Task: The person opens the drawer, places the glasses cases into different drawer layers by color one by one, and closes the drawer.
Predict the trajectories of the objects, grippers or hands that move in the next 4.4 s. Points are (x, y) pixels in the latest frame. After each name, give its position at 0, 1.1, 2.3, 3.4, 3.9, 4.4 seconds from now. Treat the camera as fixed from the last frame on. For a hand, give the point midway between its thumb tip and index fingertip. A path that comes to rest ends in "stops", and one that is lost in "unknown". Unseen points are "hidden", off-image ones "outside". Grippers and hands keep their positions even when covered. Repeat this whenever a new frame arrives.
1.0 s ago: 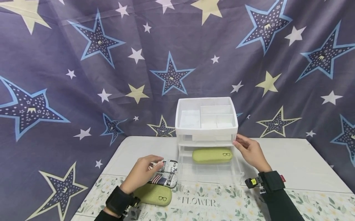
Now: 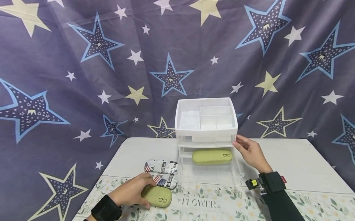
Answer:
green glasses case: (153, 195) (152, 196) (155, 157) (196, 152) (207, 162) (210, 166)
left hand: (148, 195) (145, 195) (147, 158) (187, 152) (198, 162) (201, 166)

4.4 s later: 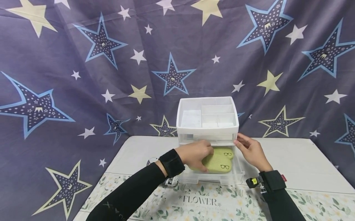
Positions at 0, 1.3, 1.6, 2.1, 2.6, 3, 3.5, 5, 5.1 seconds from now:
left hand: (202, 164) (204, 168) (204, 168) (211, 167) (211, 177) (210, 180) (207, 177) (205, 172) (205, 171)

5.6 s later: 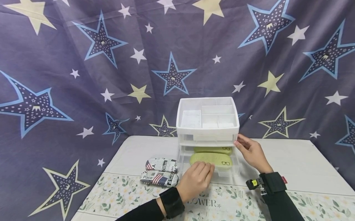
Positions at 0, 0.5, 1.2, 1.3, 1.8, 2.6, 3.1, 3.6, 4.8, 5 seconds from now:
green glasses case: (211, 159) (210, 154) (211, 150) (211, 149) hidden hidden hidden hidden hidden hidden
clear plastic drawer: (209, 163) (208, 159) (207, 154) (207, 153) (208, 151) stops
left hand: (204, 166) (204, 161) (204, 153) (204, 152) (203, 149) (203, 151) (205, 157) (205, 157) (205, 159) (205, 160)

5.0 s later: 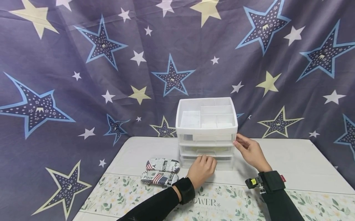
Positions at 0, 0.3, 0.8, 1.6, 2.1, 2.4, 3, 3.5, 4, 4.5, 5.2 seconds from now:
clear plastic drawer: (207, 163) (207, 165) (208, 168) (208, 171) stops
left hand: (204, 160) (204, 163) (204, 167) (206, 174) (207, 179) (206, 181) (207, 184) (206, 184) (203, 190) (182, 181) (160, 179)

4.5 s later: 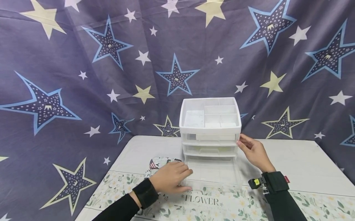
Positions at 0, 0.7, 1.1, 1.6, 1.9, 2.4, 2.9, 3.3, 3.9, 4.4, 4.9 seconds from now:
flag and newsprint glasses case: (163, 177) (164, 177) (164, 177) (164, 178) (164, 178) (164, 179) (163, 179) (163, 177) (162, 169) (165, 164) (172, 162)
left hand: (186, 180) (163, 177) (162, 178) (161, 178) (161, 179) (161, 180) (160, 180) (160, 178) (158, 171) (161, 166) (168, 164)

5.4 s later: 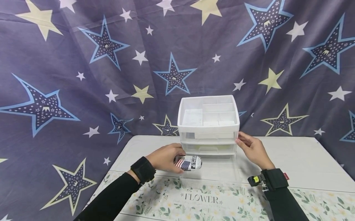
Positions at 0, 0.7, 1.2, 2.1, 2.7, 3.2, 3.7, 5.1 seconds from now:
flag and newsprint glasses case: (184, 162) (199, 165) (206, 165) (209, 170) (208, 171) (209, 172) (208, 173) (207, 167)
left hand: (178, 164) (192, 165) (199, 165) (202, 171) (201, 173) (201, 175) (200, 172) (195, 169)

